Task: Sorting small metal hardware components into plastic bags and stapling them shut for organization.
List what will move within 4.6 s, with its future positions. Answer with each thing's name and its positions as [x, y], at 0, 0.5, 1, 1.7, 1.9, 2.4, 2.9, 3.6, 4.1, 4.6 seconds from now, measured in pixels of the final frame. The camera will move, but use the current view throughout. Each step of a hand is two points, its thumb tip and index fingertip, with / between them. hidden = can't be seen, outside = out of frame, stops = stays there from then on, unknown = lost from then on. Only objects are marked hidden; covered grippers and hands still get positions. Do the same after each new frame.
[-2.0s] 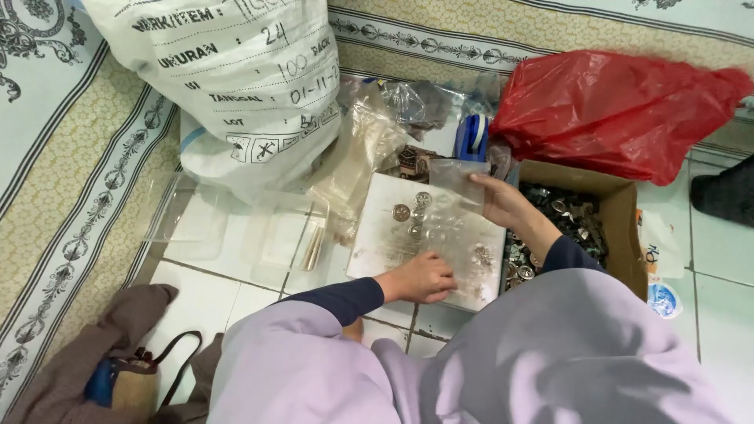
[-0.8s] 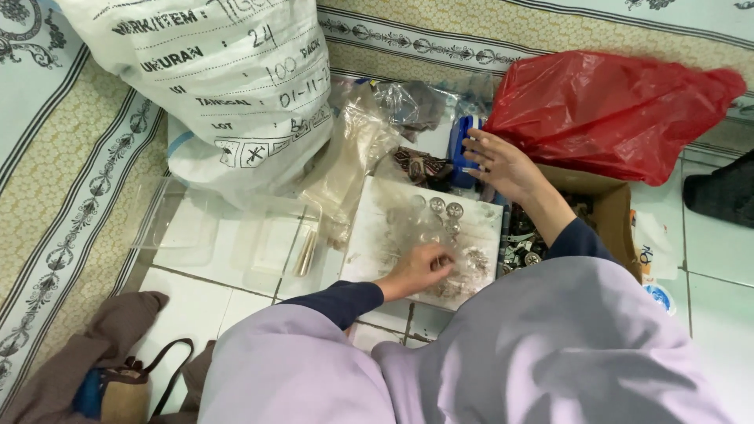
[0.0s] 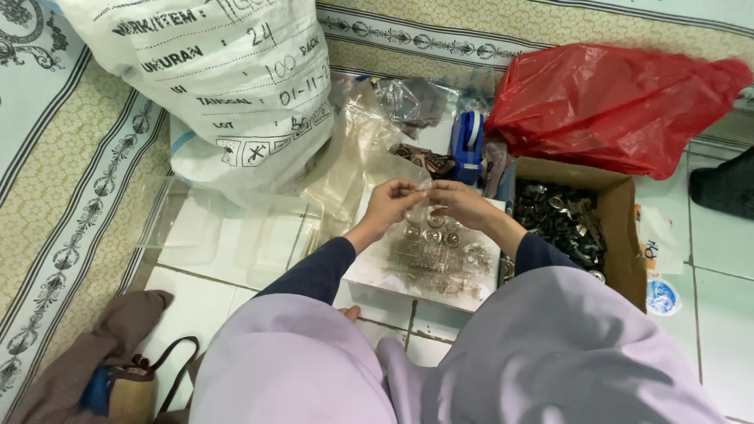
clear plastic bag: [406, 194] [344, 166] [404, 218] [416, 219] [411, 223] [398, 215] [389, 186] [424, 226] [422, 225] [403, 215]
round metal button: [412, 233] [412, 233] [412, 233] [412, 233] [412, 233] [412, 233] [414, 231] [438, 219] [460, 208] [441, 207]
left hand: [425, 194]/[417, 188] [375, 187]/[380, 187] [409, 212]/[409, 206] [415, 201]/[411, 200] [410, 201]/[405, 198] [389, 184]/[386, 181] [400, 194]/[399, 174] [428, 208]/[427, 202] [423, 201]/[423, 197] [402, 181]/[400, 178]
right hand: [424, 191]/[421, 194] [411, 217]/[408, 202] [403, 220]/[406, 208] [417, 217]/[418, 215] [417, 213]/[423, 206] [423, 184]/[427, 187] [417, 244]/[411, 225] [416, 232]/[417, 224] [448, 201]/[442, 195] [433, 196]/[425, 182]

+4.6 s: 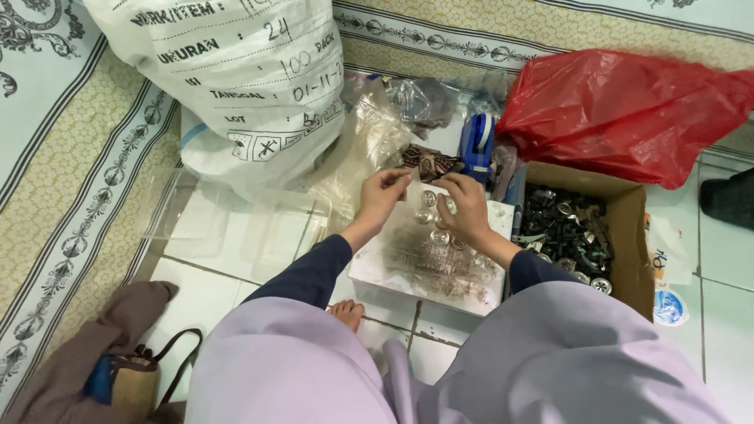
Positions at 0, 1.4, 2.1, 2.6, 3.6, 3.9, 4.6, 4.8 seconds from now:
clear plastic bag: [410, 212] [411, 219] [409, 204] [425, 224] [414, 216] [403, 211] [426, 228] [429, 230]
round metal button: [449, 205] [438, 192] hidden hidden hidden hidden hidden hidden
left hand: [410, 178]/[408, 175] [433, 195]/[431, 189] [416, 181]/[414, 175] [430, 200]/[429, 193] [421, 192]/[419, 186] [394, 177]/[392, 174] [433, 209]/[432, 207] [441, 210]/[436, 208]
right hand: [440, 194]/[433, 179] [437, 201]/[442, 197] [435, 207]/[433, 192] [430, 203]/[437, 197] [435, 213]/[441, 202] [426, 193]/[431, 189] [431, 244]/[431, 227] [435, 243]/[437, 231]

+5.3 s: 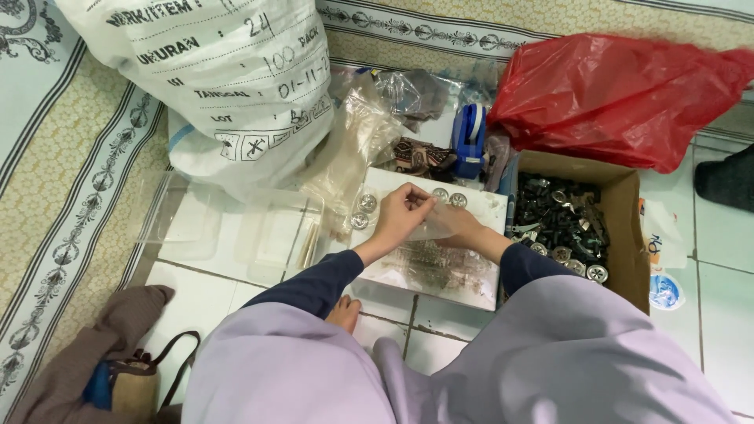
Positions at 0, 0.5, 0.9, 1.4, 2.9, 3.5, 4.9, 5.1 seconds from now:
clear plastic bag: [426, 220] [426, 219] [426, 214] [402, 200] [389, 183] [432, 209] [414, 204] [402, 187]
round metal button: hidden [451, 201] [456, 198] [442, 183] hidden hidden hidden hidden
round metal button: [439, 194] [439, 194] [439, 194] [439, 194] [439, 194] hidden [421, 179] hidden
left hand: [433, 200]/[428, 198] [431, 199]/[427, 198] [429, 196]/[424, 195] [383, 174]/[378, 176] [379, 171]/[381, 166] [422, 191]/[422, 185] [414, 179]/[410, 175] [387, 164]/[386, 161]
right hand: [430, 238]/[426, 219] [447, 214]/[446, 209] [454, 197]/[458, 193] [444, 184]/[450, 185] [445, 191]/[447, 182] [441, 207]/[443, 192] [414, 192]/[421, 183] [430, 159]/[431, 156]

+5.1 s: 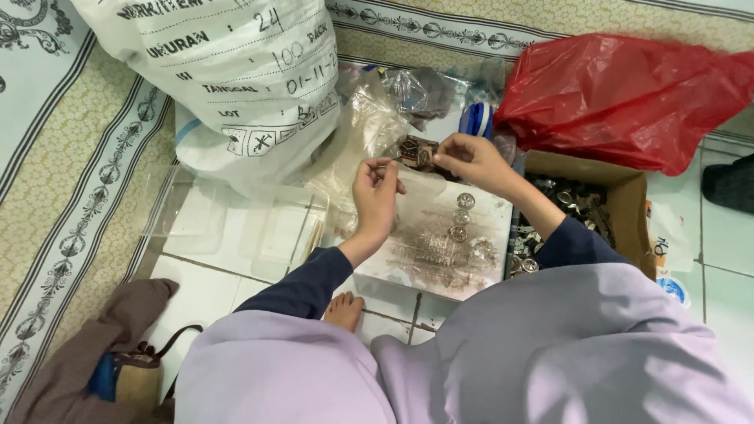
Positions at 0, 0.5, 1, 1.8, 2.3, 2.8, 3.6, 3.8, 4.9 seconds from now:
clear plastic bag: [406, 188] [438, 195] [440, 206] [427, 212] [435, 177] [439, 208] [439, 210] [436, 208] [428, 209]
round metal button: [465, 200] [465, 200] [452, 194] [432, 184] hidden hidden hidden hidden hidden
round metal button: [457, 233] [457, 233] [457, 233] [457, 233] [457, 233] [457, 233] [460, 183] [464, 165] [437, 188]
round metal button: [462, 217] [462, 217] [462, 217] [462, 217] [462, 217] [461, 218] [474, 170] [470, 160] hidden
left hand: [391, 164]/[390, 162] [420, 169]/[417, 163] [425, 184]/[424, 178] [418, 181]/[417, 179] [419, 172]/[414, 168] [431, 186]/[430, 182] [432, 190]/[430, 185] [427, 186]/[426, 182] [421, 185]/[419, 182]
right hand: [435, 160]/[436, 157] [471, 207]/[471, 195] [456, 207]/[462, 189] [434, 182]/[439, 167] [456, 201]/[459, 193] [460, 232]/[464, 217] [466, 185]/[458, 173] [458, 183]/[454, 170] [443, 192]/[439, 183]

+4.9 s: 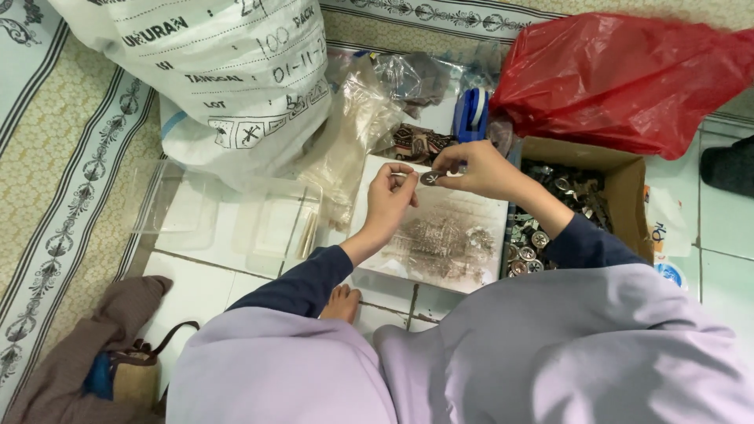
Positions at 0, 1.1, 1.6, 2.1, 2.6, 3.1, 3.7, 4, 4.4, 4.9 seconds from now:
clear plastic bag: [422, 200] [443, 155] [458, 120] [441, 124] [422, 180] [432, 198] stops
left hand: [414, 175]/[412, 172] [429, 158]/[426, 154] [431, 183]/[401, 158] [430, 195]/[427, 184] [431, 214]/[421, 204] [420, 181]/[423, 175] [405, 178]/[409, 175] [397, 179]/[410, 181] [406, 186]/[410, 176] [401, 184]/[407, 178]
right hand: [436, 182]/[432, 173] [422, 215]/[426, 208] [462, 166]/[445, 173] [450, 171]/[432, 171] [445, 198]/[433, 198] [447, 186]/[436, 179] [454, 172]/[451, 170] [464, 170]/[450, 169] [453, 178]/[447, 159] [455, 171]/[447, 168]

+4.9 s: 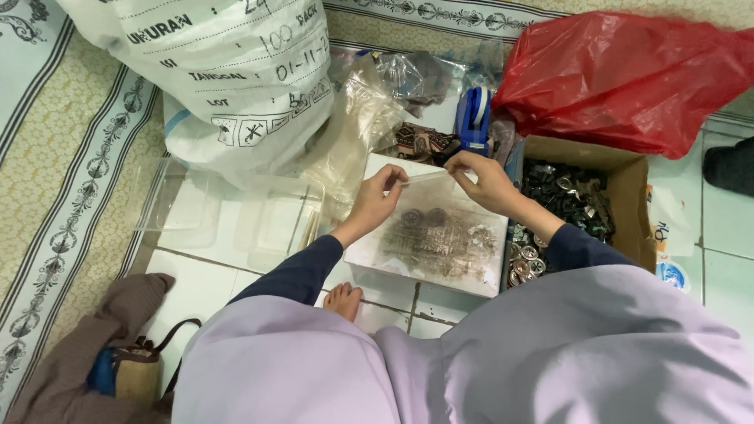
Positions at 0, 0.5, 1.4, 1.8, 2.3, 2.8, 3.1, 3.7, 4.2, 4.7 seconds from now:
left hand: [400, 184]/[406, 179] [404, 189]/[410, 187] [399, 190]/[406, 189] [402, 193]/[408, 185] [402, 197]/[406, 195] [403, 201]/[406, 192] [403, 203]/[408, 199] [405, 209]/[409, 199] [400, 209]/[403, 206] [410, 215]/[410, 210]
right hand: [454, 172]/[446, 169] [454, 185]/[441, 181] [455, 186]/[447, 187] [453, 188]/[444, 179] [454, 194]/[449, 191] [448, 196]/[446, 191] [449, 197]/[445, 197] [444, 202]/[440, 193] [446, 201]/[438, 198] [438, 208]/[434, 200]

